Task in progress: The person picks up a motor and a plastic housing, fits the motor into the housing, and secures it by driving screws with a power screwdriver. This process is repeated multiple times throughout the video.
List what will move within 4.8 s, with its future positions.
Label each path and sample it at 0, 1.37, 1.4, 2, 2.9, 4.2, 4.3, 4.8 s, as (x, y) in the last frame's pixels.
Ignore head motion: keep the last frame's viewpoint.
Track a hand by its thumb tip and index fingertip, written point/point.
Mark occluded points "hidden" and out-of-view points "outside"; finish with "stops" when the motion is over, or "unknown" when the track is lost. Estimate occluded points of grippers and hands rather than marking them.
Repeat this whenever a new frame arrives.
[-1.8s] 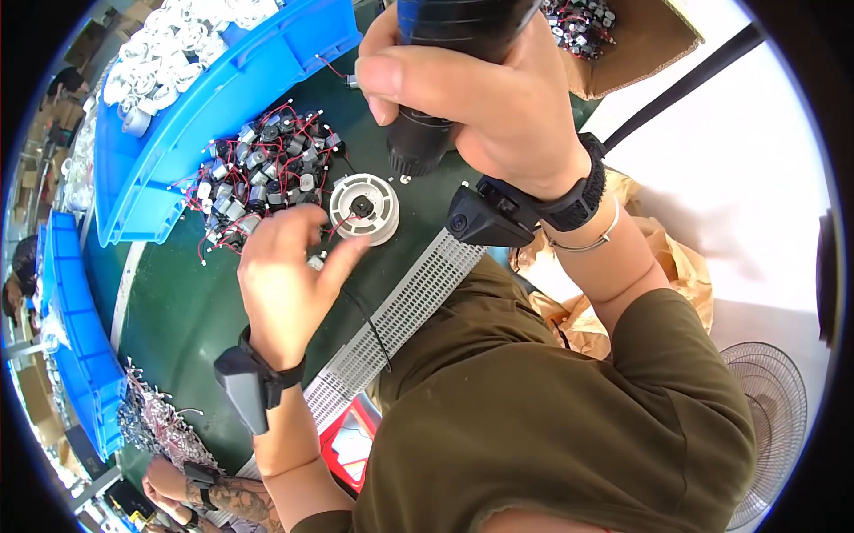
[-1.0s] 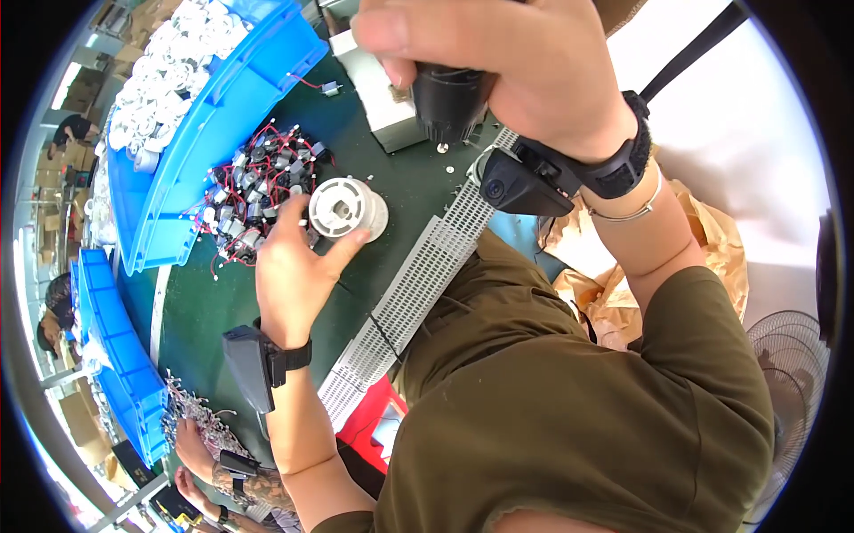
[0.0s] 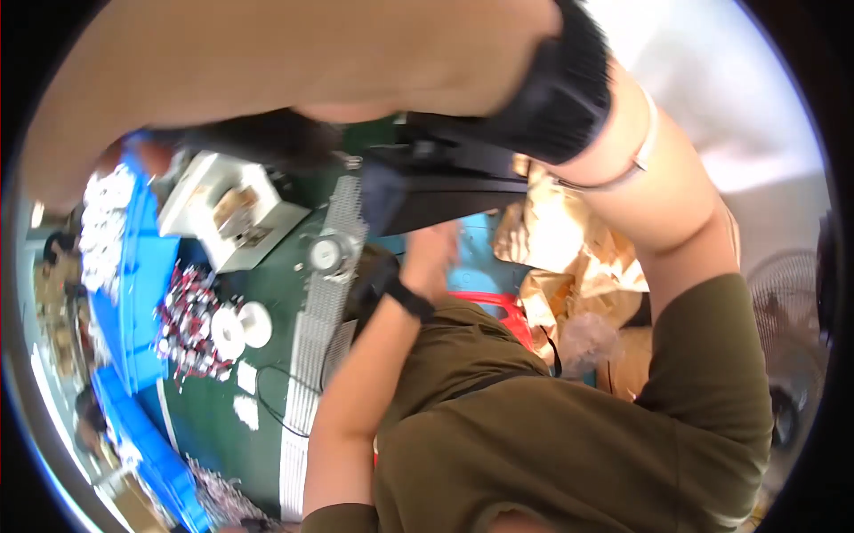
black power screwdriver: (247, 139) (82, 211) (84, 208) (117, 302) (124, 304) (135, 282) (132, 287) (129, 302)
round white plastic housing: hidden (112, 271) (116, 289) (229, 328) stops
left hand: (457, 216)/(461, 230) (116, 294)/(113, 287) (126, 312)/(118, 300) (258, 338)/(219, 312) (183, 333)/(187, 308) (209, 335)/(201, 334) (205, 337)/(198, 345) (213, 328)/(204, 338)
right hand: (397, 26)/(366, 26) (115, 290)/(103, 211) (113, 281)/(103, 213) (118, 330)/(113, 297) (124, 330)/(118, 295) (112, 315)/(107, 250) (109, 317)/(103, 253) (109, 328)/(104, 271)

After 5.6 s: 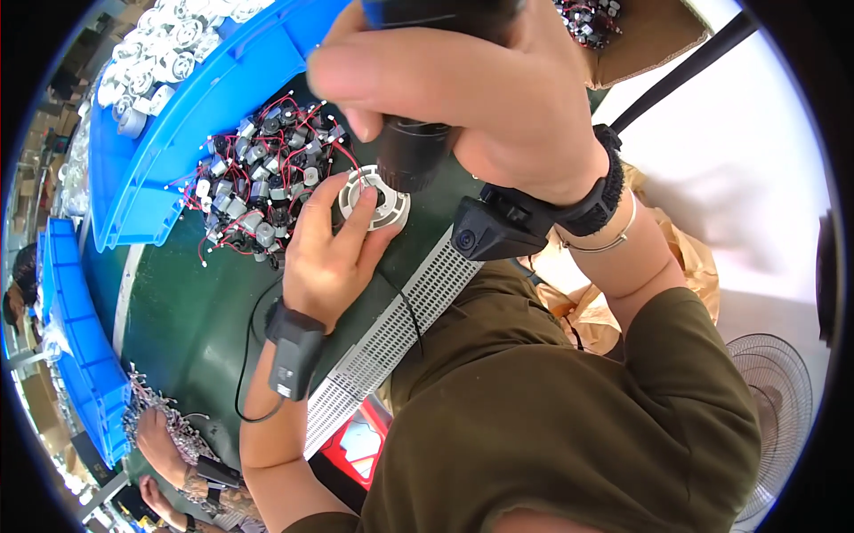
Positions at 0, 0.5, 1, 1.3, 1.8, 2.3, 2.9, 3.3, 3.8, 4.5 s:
black power screwdriver: (430, 67) (445, 65) (460, 62) (447, 67) (504, 49) (429, 6) outside outside (203, 36) (203, 36)
small motor with red wires: (375, 199) (378, 197) (379, 198) (379, 199) (385, 198) (136, 306) (195, 296) (157, 324) hidden hidden
round white plastic housing: (374, 200) (377, 197) (379, 198) (379, 199) (384, 199) (144, 304) (193, 298) (158, 324) hidden hidden
left hand: (383, 229)/(371, 194) (391, 227)/(378, 196) (393, 225)/(379, 195) (393, 225)/(379, 196) (395, 227)/(383, 199) (178, 297)/(151, 293) (230, 300)/(178, 297) (172, 324)/(139, 329) (129, 283)/(110, 278) (169, 110)/(162, 93)
right hand: (342, 46)/outside (301, 140)/(318, 117) (327, 127)/(341, 94) (321, 153)/(325, 111) (343, 145)/(332, 133) (352, 20)/outside outside outside (259, 200)/(248, 189) (272, 226)/(255, 208)

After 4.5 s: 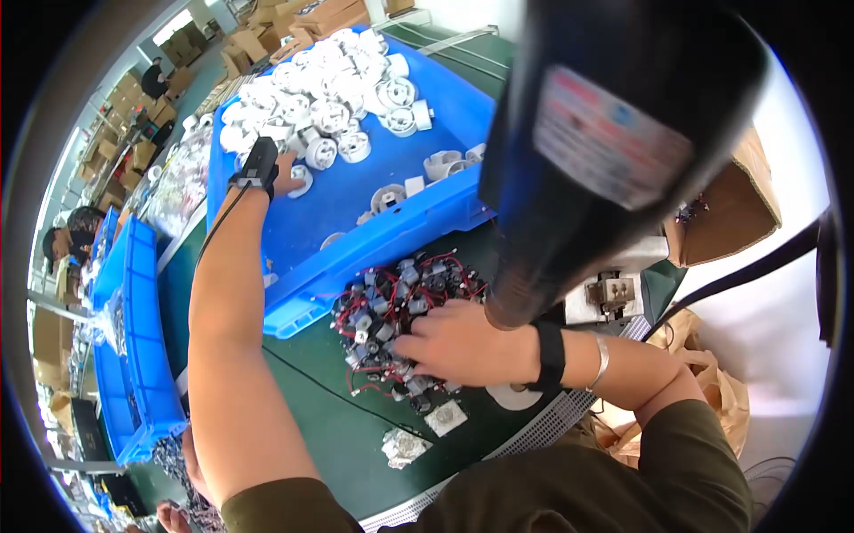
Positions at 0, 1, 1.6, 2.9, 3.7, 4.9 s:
black power screwdriver: (600, 140) (600, 140) (600, 140) (564, 193) (645, 261) (589, 286)
round white plastic housing: (296, 180) (522, 379) (523, 380) (519, 375) (511, 374) (521, 375)
small motor with red wires: hidden (566, 377) (547, 378) (520, 374) (505, 372) (522, 376)
left hand: (298, 185)/(291, 161) (527, 391)/(516, 341) (523, 395)/(518, 345) (509, 390)/(515, 369) (495, 394)/(506, 374) (513, 391)/(519, 371)
right hand: (419, 368)/(407, 348) (561, 368)/(556, 353) (550, 371)/(548, 352) (764, 179)/(715, 153) (689, 268)/(699, 221) (610, 365)/(604, 299)

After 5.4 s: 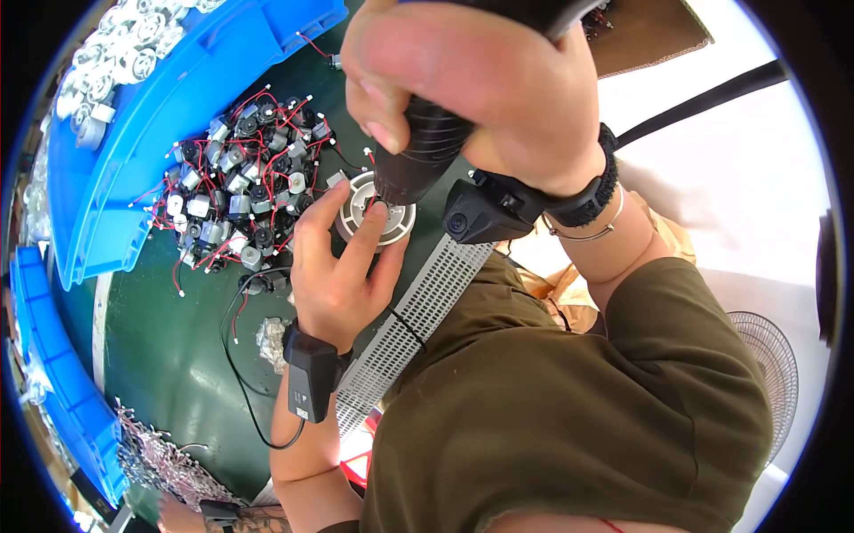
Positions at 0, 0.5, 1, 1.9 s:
black power screwdriver: (447, 93) outside outside (59, 252)
round white plastic housing: (376, 209) (231, 276) (137, 398) (144, 407)
small motor with red wires: (376, 207) (229, 274) (176, 347) (144, 407)
left hand: (389, 240)/(378, 205) (277, 273)/(233, 268) (135, 383)/(113, 403) (242, 366)/(224, 350)

